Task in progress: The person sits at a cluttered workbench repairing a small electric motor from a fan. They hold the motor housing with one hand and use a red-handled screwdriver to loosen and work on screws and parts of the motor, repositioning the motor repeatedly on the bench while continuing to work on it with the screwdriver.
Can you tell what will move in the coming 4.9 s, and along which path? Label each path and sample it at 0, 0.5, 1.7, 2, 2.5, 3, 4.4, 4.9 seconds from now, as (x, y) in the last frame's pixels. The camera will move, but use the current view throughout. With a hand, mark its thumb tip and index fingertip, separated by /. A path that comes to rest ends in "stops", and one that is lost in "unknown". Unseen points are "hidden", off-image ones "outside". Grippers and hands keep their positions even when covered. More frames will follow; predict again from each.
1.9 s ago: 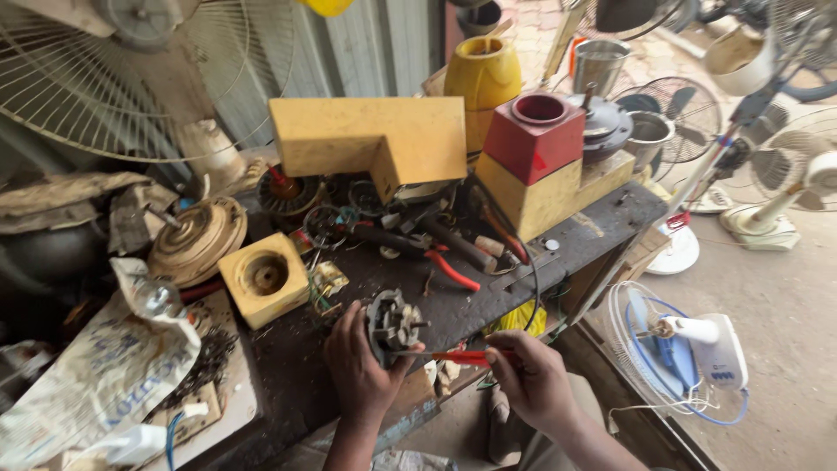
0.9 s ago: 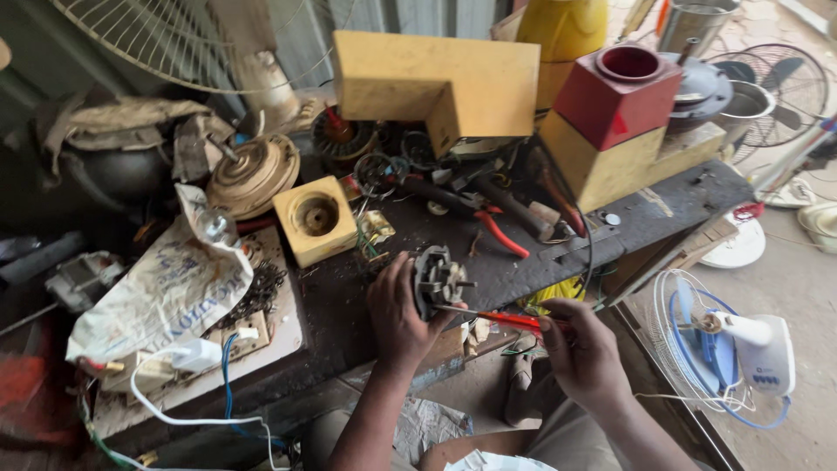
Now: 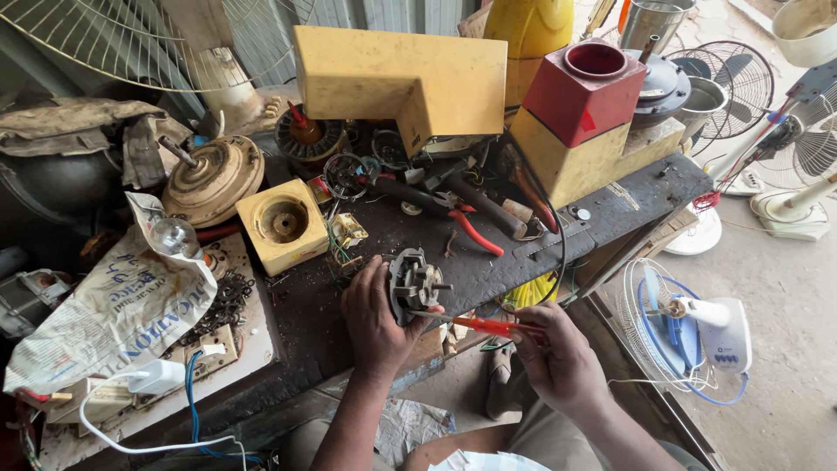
right hand: (515, 337)/(522, 316) (513, 334)/(523, 310) (520, 326)/(526, 316) (521, 324)/(524, 315) (528, 322)/(529, 311) (531, 328)/(534, 304) (528, 320)/(534, 303) (532, 332)/(539, 304)

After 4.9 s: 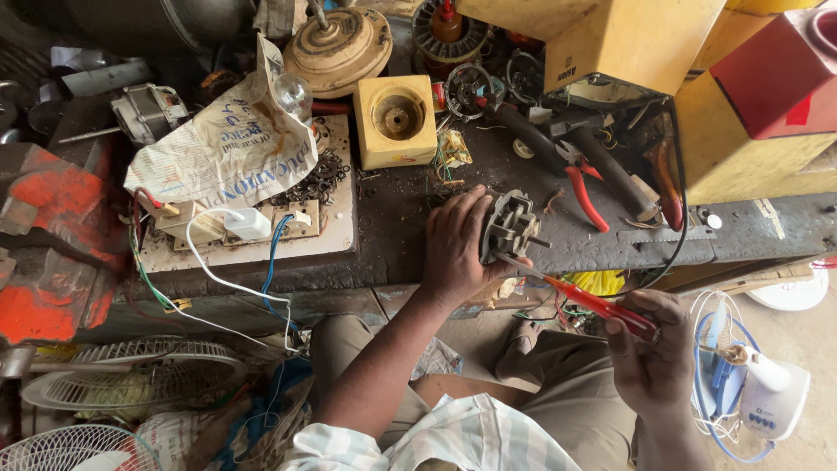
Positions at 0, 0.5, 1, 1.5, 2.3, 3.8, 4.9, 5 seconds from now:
right hand: (614, 321)/(637, 296) (625, 308)/(636, 292) (602, 323)/(638, 298) (608, 321)/(637, 293) (601, 333)/(627, 305) (614, 317)/(627, 302) (603, 338)/(632, 311) (602, 333)/(636, 305)

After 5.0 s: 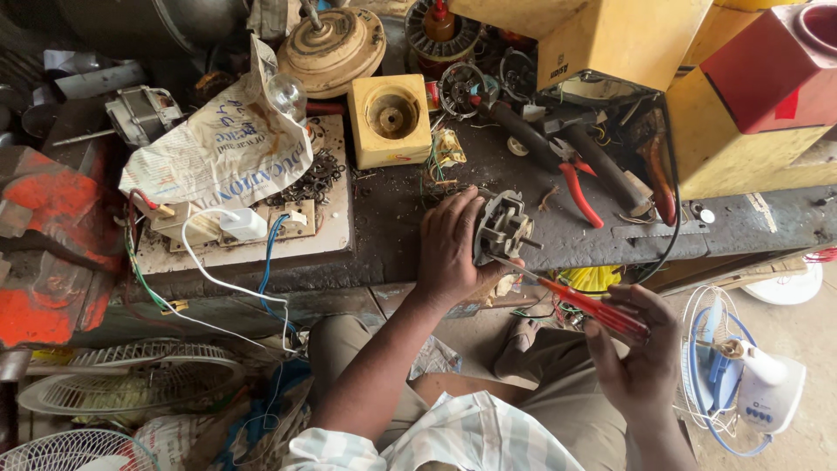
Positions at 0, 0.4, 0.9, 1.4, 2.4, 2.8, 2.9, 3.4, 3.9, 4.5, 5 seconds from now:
red-handled screwdriver: (569, 296) (570, 296) (570, 293) (569, 293) (570, 303) (588, 327) (606, 326) (544, 295) (567, 272) (557, 274) (581, 260)
left hand: (521, 264)/(476, 197) (521, 265)/(476, 198) (521, 265)/(476, 198) (521, 265)/(475, 198) (521, 267)/(476, 199) (506, 268)/(471, 201) (493, 268)/(468, 203) (492, 273)/(469, 204) (488, 268)/(462, 203) stops
right hand: (596, 328)/(629, 299) (603, 329)/(626, 305) (613, 321)/(631, 296) (608, 315)/(631, 295) (597, 336)/(628, 311) (626, 350)/(646, 334) (641, 352)/(652, 337) (552, 320)/(560, 302) (581, 305)/(595, 287) (565, 314)/(581, 290) (582, 295)/(595, 267)

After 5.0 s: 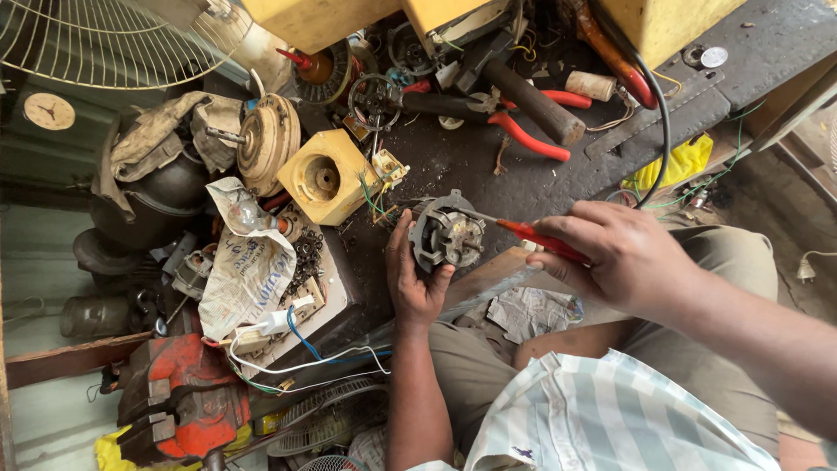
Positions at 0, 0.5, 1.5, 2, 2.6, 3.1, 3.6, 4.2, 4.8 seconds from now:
red-handled screwdriver: (521, 230) (519, 226) (512, 212) (515, 217) (519, 218) (516, 220) (514, 225) (505, 233) (521, 223)
left hand: (453, 267)/(408, 220) (456, 272)/(407, 220) (455, 270)/(407, 220) (452, 271)/(409, 223) (448, 215)/(447, 186) (441, 209)/(447, 185) (441, 207)/(450, 186) (440, 207)/(443, 179) (437, 207)/(444, 180)
right hand: (539, 265)/(539, 230) (542, 256)/(544, 220) (539, 235)/(541, 205) (542, 241)/(543, 213) (540, 243)/(543, 215) (548, 252)/(542, 216) (556, 263)/(534, 216) (511, 260)/(523, 225) (556, 240)/(567, 221)

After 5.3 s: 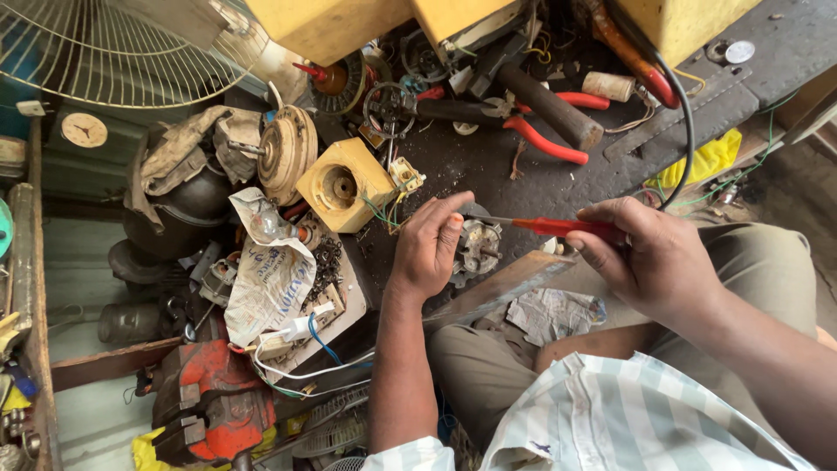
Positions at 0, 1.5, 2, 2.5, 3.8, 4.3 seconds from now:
right hand: (573, 244)/(585, 217) (581, 263)/(568, 236) (563, 250)/(592, 248) (566, 263)/(571, 235) (591, 223)/(604, 203) (581, 238)/(579, 218)

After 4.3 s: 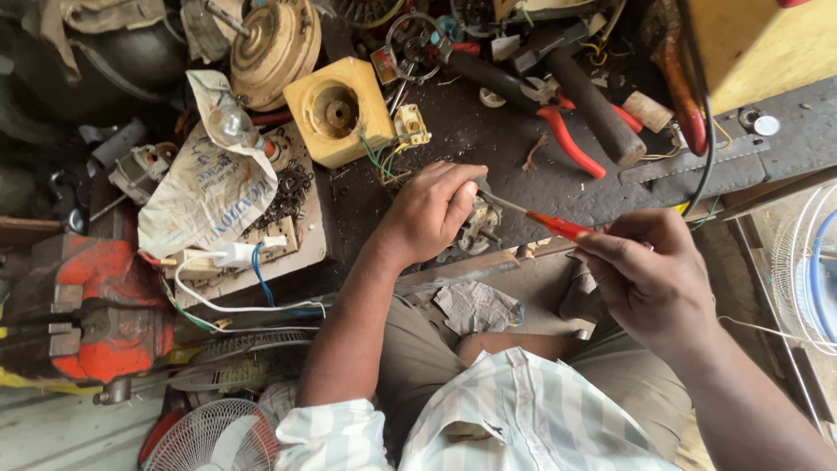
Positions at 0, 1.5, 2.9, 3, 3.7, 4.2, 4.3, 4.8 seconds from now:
left hand: (471, 184)/(480, 170) (477, 181)/(483, 165) (481, 184)/(485, 180) (481, 184)/(485, 182) (482, 183)/(481, 188) (480, 180)/(483, 162) (480, 180)/(483, 160) (483, 179)/(487, 171)
right hand: (578, 249)/(588, 229) (601, 237)/(622, 214) (587, 255)/(609, 233) (585, 257)/(604, 239) (593, 252)/(607, 235) (593, 245)/(615, 221) (594, 243)/(610, 225) (592, 254)/(596, 232)

